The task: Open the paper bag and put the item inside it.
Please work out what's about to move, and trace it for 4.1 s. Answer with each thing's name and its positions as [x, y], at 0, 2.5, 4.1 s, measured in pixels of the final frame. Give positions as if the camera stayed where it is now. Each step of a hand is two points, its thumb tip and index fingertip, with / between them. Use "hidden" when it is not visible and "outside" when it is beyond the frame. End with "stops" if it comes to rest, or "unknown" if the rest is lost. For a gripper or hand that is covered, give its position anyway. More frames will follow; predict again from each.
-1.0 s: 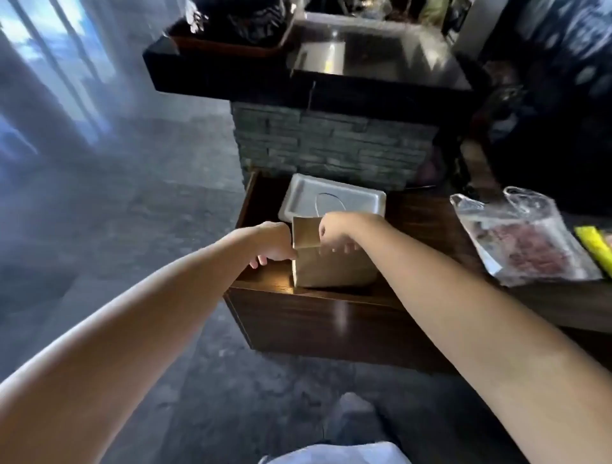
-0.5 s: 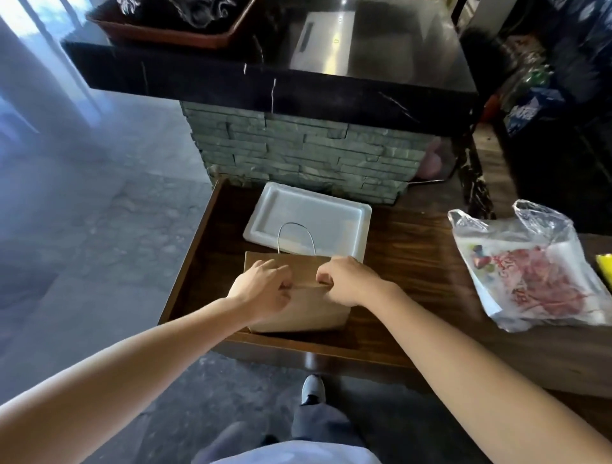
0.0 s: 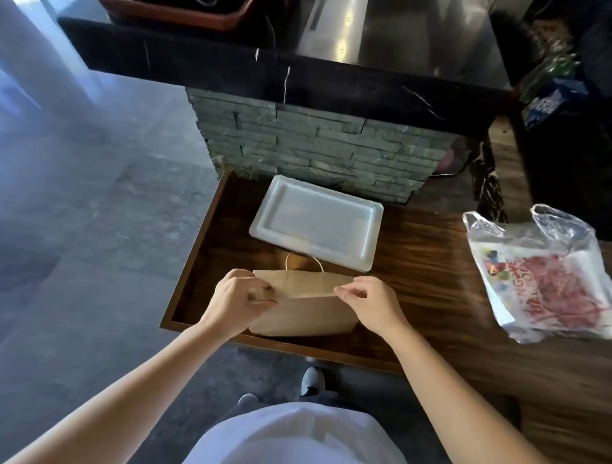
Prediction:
small red box with barcode: hidden [307, 306] [278, 307]
left hand: [276, 303]/[272, 287] [297, 315]/[292, 306] [280, 279]/[283, 290]
right hand: [335, 290]/[337, 290] [318, 321]/[318, 306] [299, 295]/[292, 299]

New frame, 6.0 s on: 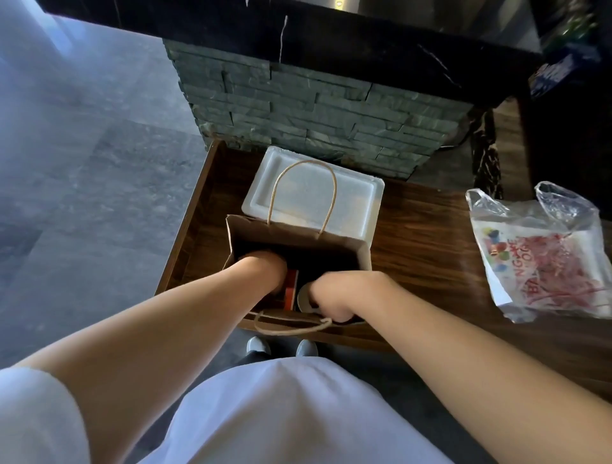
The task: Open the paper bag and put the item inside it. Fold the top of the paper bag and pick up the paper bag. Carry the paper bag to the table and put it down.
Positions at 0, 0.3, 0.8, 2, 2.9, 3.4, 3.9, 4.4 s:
brown paper bag with handles: [298, 275] [298, 275] [293, 284] [288, 292] [287, 290] [294, 291] [271, 285] outside
small red box with barcode: [286, 290] [273, 283] [273, 283] hidden hidden hidden hidden hidden
left hand: [275, 289]/[274, 285] [295, 252]/[301, 248] [247, 317]/[253, 274] [248, 259]/[234, 255] [242, 291]/[251, 285] [250, 293]/[253, 279] [212, 288]/[212, 280] outside
right hand: [331, 310]/[325, 311] [395, 269]/[378, 251] [335, 313]/[329, 288] [336, 277]/[345, 270] [321, 299]/[317, 294] [336, 303]/[334, 290] [315, 271]/[315, 260] outside

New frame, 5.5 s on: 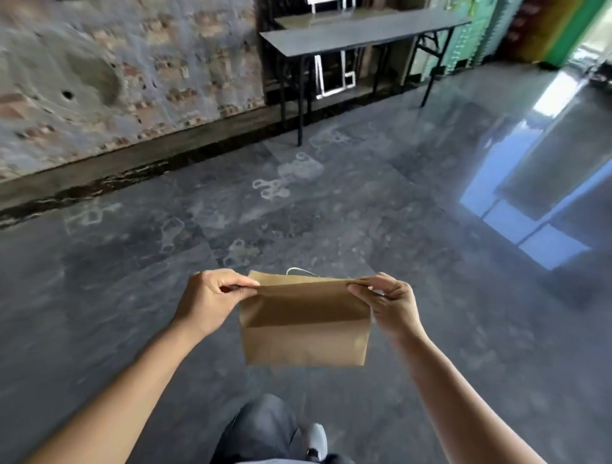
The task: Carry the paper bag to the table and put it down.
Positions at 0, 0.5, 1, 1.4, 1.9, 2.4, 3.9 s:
brown paper bag with handles: [305, 319] [306, 135] [350, 68] [364, 39] [364, 6] [355, 0] [352, 10]
left hand: [255, 292]/[258, 284] [277, 126]/[279, 119] [327, 64]/[330, 59] [347, 33]/[350, 31] [351, 2]/[354, 1] [344, 1]/[346, 0] [343, 9]/[342, 9]
right hand: [349, 288]/[349, 286] [335, 127]/[336, 122] [372, 59]/[371, 60] [383, 33]/[380, 32] [380, 3]/[377, 4] outside [360, 6]/[360, 8]

